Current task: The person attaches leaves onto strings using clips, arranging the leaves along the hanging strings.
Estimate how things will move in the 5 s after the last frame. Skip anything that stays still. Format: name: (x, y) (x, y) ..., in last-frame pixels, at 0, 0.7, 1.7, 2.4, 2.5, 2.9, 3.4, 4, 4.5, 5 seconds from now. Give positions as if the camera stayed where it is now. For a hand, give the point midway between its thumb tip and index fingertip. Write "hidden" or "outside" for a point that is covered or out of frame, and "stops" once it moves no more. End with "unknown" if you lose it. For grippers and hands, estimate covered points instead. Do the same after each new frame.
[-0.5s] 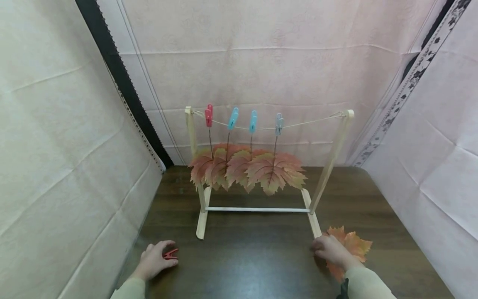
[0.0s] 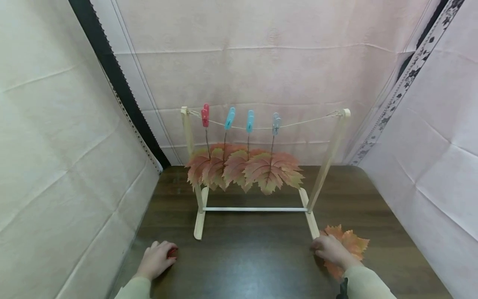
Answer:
red clothespin: (173, 252) (184, 227) (177, 206) (171, 191) (170, 186) (168, 173) (166, 154) (152, 137) (157, 118) (185, 100)
orange maple leaf: (349, 247) (349, 247) (344, 251) (336, 227) (339, 228) (331, 225) (329, 216) (322, 209) (320, 201) (318, 196)
left hand: (175, 255) (187, 226) (179, 205) (169, 185) (168, 181) (166, 166) (163, 148) (150, 130) (151, 108) (179, 92)
right hand: (312, 252) (313, 255) (320, 228) (326, 199) (326, 197) (327, 190) (324, 178) (319, 169) (315, 162) (315, 158)

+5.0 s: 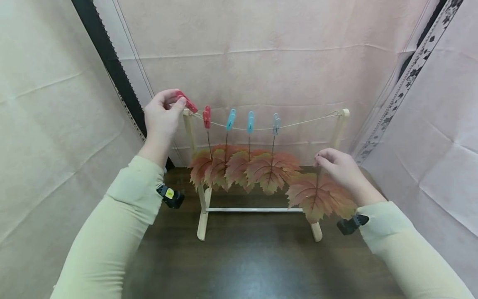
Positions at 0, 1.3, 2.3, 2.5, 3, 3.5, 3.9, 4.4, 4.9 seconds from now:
red clothespin: (187, 102) (275, 111) (301, 113) (300, 113) (301, 115) (301, 112) (302, 117) stops
orange maple leaf: (318, 195) (307, 184) (303, 177) (303, 175) (302, 169) (300, 165) (301, 166) (300, 167) (299, 170)
left hand: (181, 95) (272, 107) (299, 108) (298, 107) (301, 110) (301, 107) (302, 113) (302, 115) (296, 115)
right hand: (315, 158) (302, 147) (298, 139) (299, 138) (298, 133) (298, 130) (299, 133) stops

